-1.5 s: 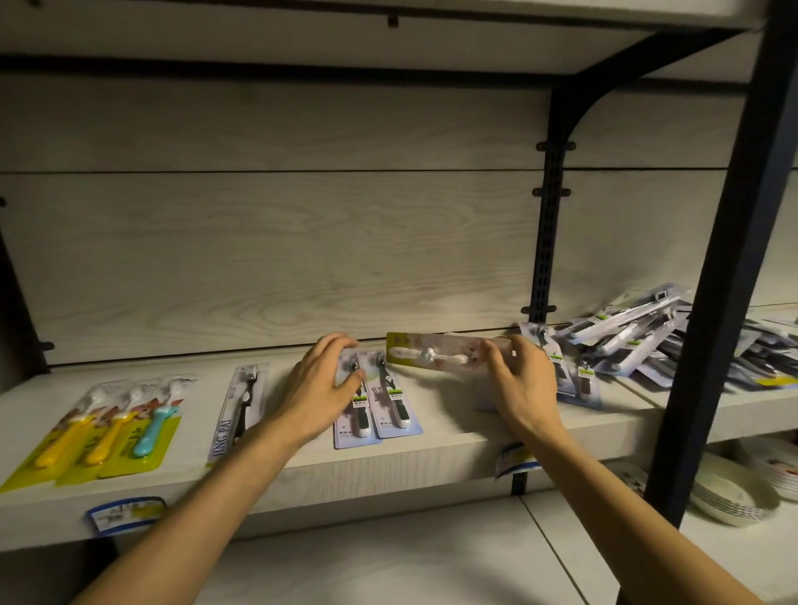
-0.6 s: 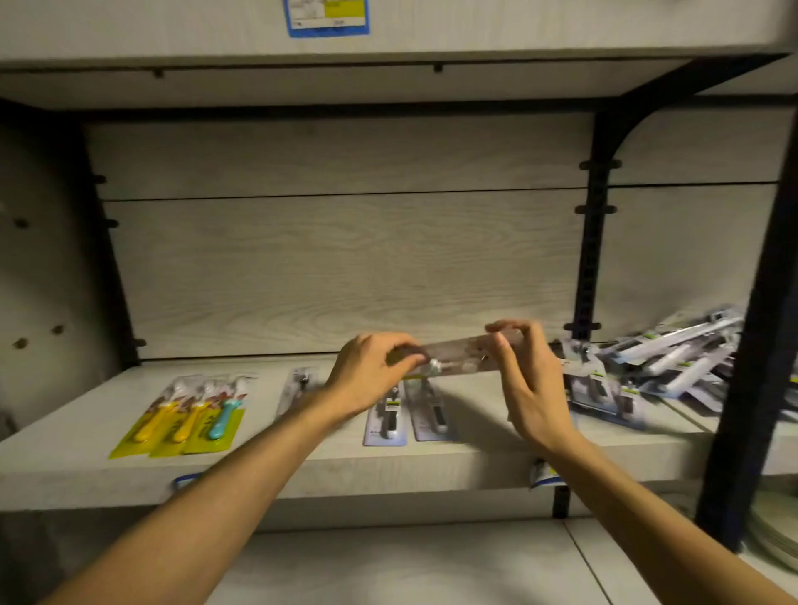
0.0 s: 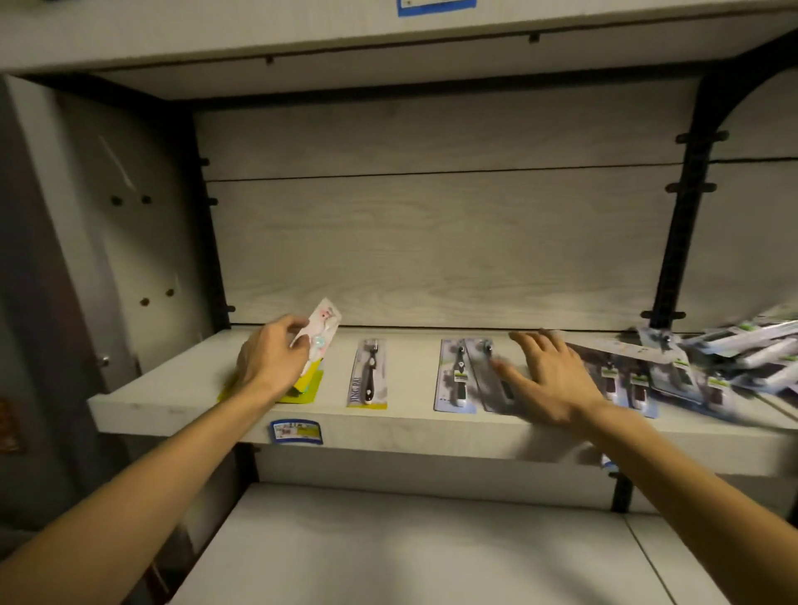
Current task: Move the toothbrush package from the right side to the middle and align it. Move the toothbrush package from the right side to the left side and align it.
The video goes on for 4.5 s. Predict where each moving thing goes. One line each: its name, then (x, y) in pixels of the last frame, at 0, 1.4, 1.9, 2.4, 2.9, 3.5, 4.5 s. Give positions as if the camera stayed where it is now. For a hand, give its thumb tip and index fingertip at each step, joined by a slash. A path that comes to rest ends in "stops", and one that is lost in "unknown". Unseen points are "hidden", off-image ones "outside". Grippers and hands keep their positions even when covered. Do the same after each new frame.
white children's toothbrush pack, pink and yellow card: (314, 337) (274, 371) stops
white children's toothbrush pack, pink and yellow card: (614, 348) (614, 348) (718, 324) (731, 309) (713, 296) (707, 299) (424, 293)
gray toothbrush pack with green label: (670, 359) (670, 359) (670, 359) (670, 359) (658, 355) (665, 329) (467, 280)
left hand: (301, 337)/(305, 322) (547, 358)/(539, 334) (593, 356)/(596, 328) (591, 328)/(592, 328) (576, 314)/(578, 313) (570, 316)/(561, 301) (376, 305)/(377, 291)
right hand: (492, 359)/(508, 330) (628, 373)/(632, 336) (650, 370)/(679, 371) (660, 371)/(680, 369) (681, 365)/(681, 375) (694, 371)/(703, 346) (472, 338)/(480, 326)

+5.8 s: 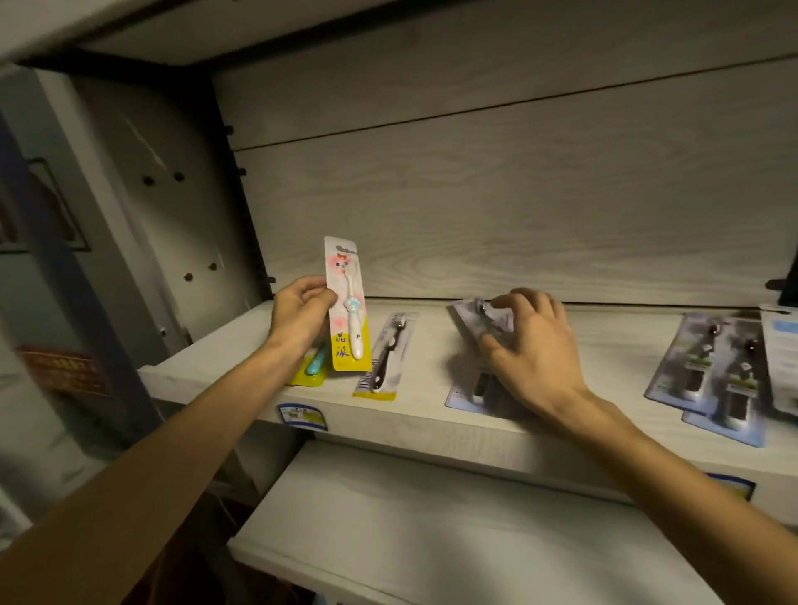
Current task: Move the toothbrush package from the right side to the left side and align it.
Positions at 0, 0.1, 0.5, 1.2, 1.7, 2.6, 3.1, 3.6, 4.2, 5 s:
white children's toothbrush pack, pink and yellow card: (348, 304) (327, 300) (282, 323) (257, 337) (247, 342) hidden hidden hidden hidden hidden
lavender toothbrush pack with brown brush: (696, 362) (696, 362) (696, 362) (696, 362) (696, 362) (696, 362) (696, 362) (698, 333) (695, 298) (643, 294)
lavender toothbrush pack with dark brush: (783, 359) (783, 359) (783, 359) (783, 359) (783, 359) (783, 359) (783, 359) (785, 349) (797, 358) outside
left hand: (325, 300)/(329, 285) (309, 295)/(312, 277) (267, 314)/(272, 301) (252, 328)/(266, 323) (258, 302)/(272, 304) (691, 355)/(673, 332) (716, 364)/(681, 380) (683, 338)/(669, 363) (690, 329)/(641, 288) (660, 352)/(647, 307)
right hand: (476, 340)/(489, 310) (445, 336)/(457, 307) (345, 344)/(369, 304) (266, 347)/(295, 347) (310, 330)/(339, 320) (782, 380)/outside (753, 392)/(787, 393) outside outside outside

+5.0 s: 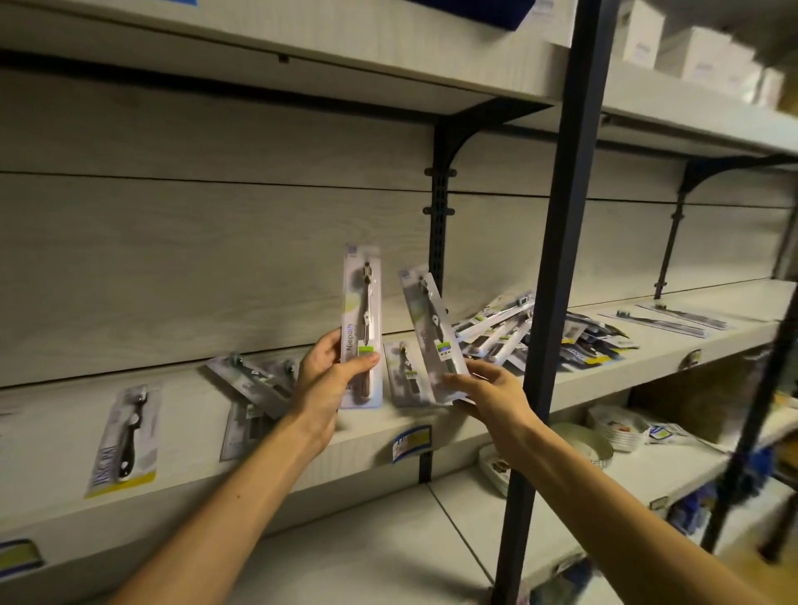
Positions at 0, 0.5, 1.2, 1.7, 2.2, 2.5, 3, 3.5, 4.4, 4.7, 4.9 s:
lavender toothbrush pack with brown brush: (362, 327) (392, 332) (619, 364) (685, 343) (647, 286) (637, 300) (641, 292) (638, 292) (691, 318) (673, 322) (672, 323)
lavender toothbrush pack with dark brush: (434, 334) (456, 349) (662, 366) (748, 356) (711, 301) (693, 296) (660, 302) (682, 301) (684, 325) (686, 330) (682, 323)
left hand: (377, 362)/(365, 335) (411, 382)/(398, 349) (648, 424)/(626, 380) (712, 374)/(680, 347) (668, 308)/(650, 298) (655, 314)/(639, 304) (649, 300)/(649, 297) (652, 303)/(633, 296) (695, 311)/(678, 310) (671, 306)/(647, 303) (662, 315)/(632, 318)
right hand: (443, 382)/(446, 366) (474, 439)/(472, 410) (700, 457)/(682, 423) (765, 411)/(759, 385) (729, 345)/(724, 325) (713, 316)/(711, 316) (687, 311)/(681, 313) (685, 297)/(675, 294) (682, 300)/(671, 308) (677, 303)/(666, 309) (672, 310)/(660, 309)

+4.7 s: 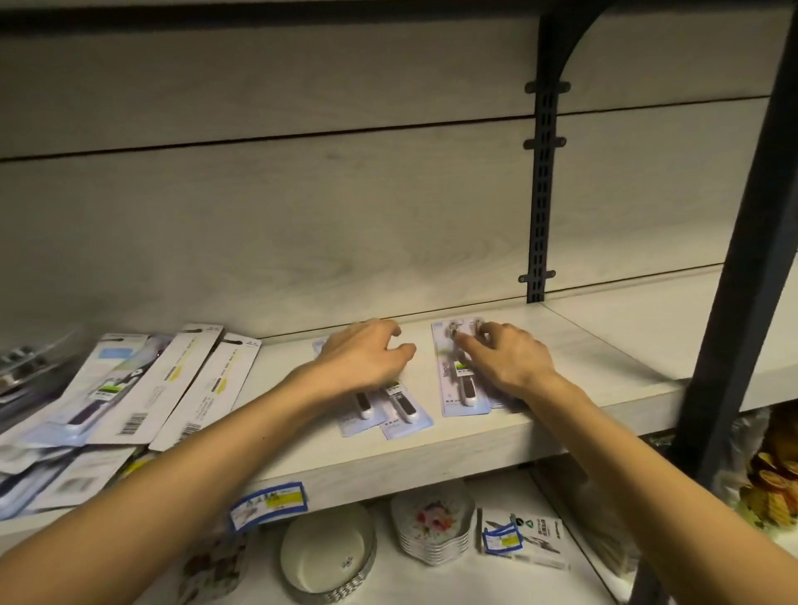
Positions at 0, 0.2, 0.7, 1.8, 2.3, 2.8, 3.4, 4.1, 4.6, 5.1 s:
lavender toothbrush pack with brown brush: (460, 365) (455, 368) (513, 362) (511, 359) (511, 359) (511, 359) (511, 359) (511, 359) (511, 359) hidden
lavender toothbrush pack with dark brush: (494, 380) (485, 367) (546, 361) (541, 355) (541, 355) (541, 355) (541, 355) (541, 355) (541, 355) hidden
JING PAI pack with brown toothbrush: (160, 384) (160, 384) (160, 384) (155, 385) (154, 387) (153, 388) (133, 404) outside outside outside
JING PAI pack with black-and-white toothbrush: (209, 390) (209, 390) (209, 390) (185, 385) (205, 372) (227, 367) (245, 373) (121, 324) outside outside
left hand: (411, 342)/(398, 330) (394, 361)/(368, 359) (407, 350)/(385, 324) (169, 399)/(151, 378) (160, 394)/(154, 373) (165, 398)/(148, 373) (136, 380)/(146, 372) outside outside outside
right hand: (457, 330)/(478, 334) (442, 346)/(465, 334) (502, 342)/(515, 346) (144, 406)/(220, 419) (196, 389)/(238, 377) (226, 389)/(254, 373) (247, 371)/(258, 381) (142, 387)/(148, 382) outside outside

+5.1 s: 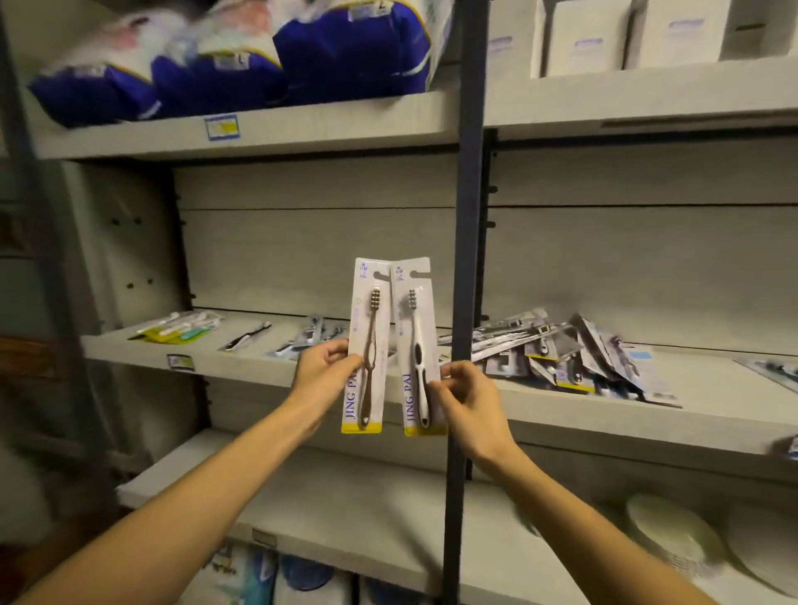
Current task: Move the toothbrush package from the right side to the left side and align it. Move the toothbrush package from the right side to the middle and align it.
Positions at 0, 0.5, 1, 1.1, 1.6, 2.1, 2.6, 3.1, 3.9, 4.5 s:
JING PAI pack with brown toothbrush: (367, 346) (280, 323) (246, 316) (238, 318) (217, 321) (234, 331) stops
JING PAI pack with black-and-white toothbrush: (418, 347) (343, 308) (321, 315) (315, 314) (270, 316) (262, 333) (260, 336) stops
left hand: (355, 363)/(362, 350) (273, 325)/(280, 313) (238, 313)/(244, 306) (230, 314)/(235, 307) (211, 314)/(213, 305) (230, 326)/(241, 321) (240, 326)/(242, 322) (246, 317)/(248, 313) (383, 334)/(388, 322) (394, 346)/(385, 355)
right hand: (429, 379)/(431, 377) (354, 325)/(357, 315) (329, 315)/(333, 307) (324, 314)/(326, 308) (274, 311)/(271, 313) (268, 331)/(273, 340) (268, 335)/(268, 337) (276, 314)/(283, 311) (421, 341)/(438, 336) (422, 350)/(451, 330)

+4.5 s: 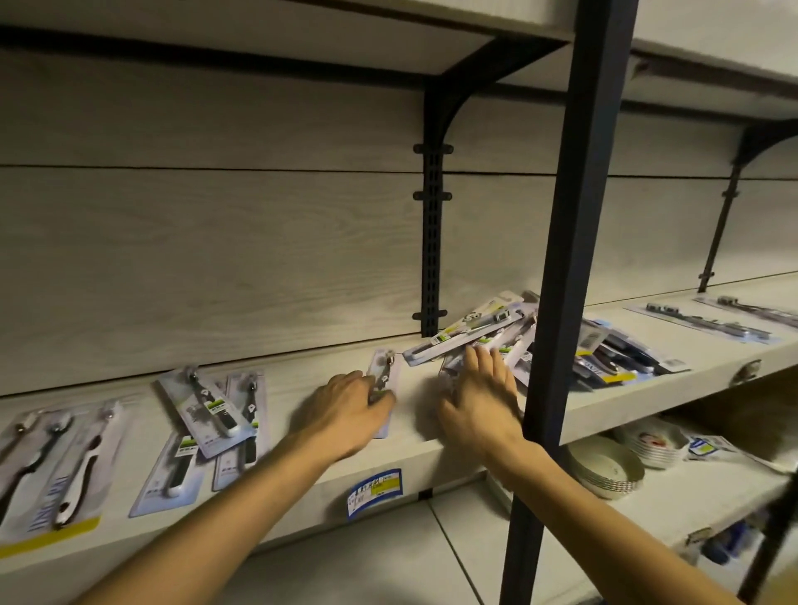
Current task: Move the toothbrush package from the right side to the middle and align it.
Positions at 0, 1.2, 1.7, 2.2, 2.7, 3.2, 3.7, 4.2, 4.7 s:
gray toothbrush pack with green label: (380, 387) (380, 387) (380, 387) (359, 379) (356, 371) (337, 332) (347, 316) (263, 314) (188, 363)
gray toothbrush pack with green label: hidden (443, 348) (412, 374) (417, 370) (420, 366) (418, 330) (402, 337) (348, 341) (258, 399)
left hand: (390, 389)/(374, 406) (379, 392)/(351, 388) (370, 396)/(344, 395) (372, 392)/(353, 393) (361, 385)/(347, 372) (348, 348)/(331, 344) (350, 346)/(327, 323) (287, 346)/(251, 311) (210, 387)/(177, 372)
right hand: (440, 385)/(463, 345) (417, 373)/(416, 364) (396, 383)/(418, 365) (400, 382)/(431, 381) (411, 375)/(444, 398) (432, 342)/(447, 372) (415, 345)/(422, 359) (365, 359)/(371, 349) (272, 403)/(288, 421)

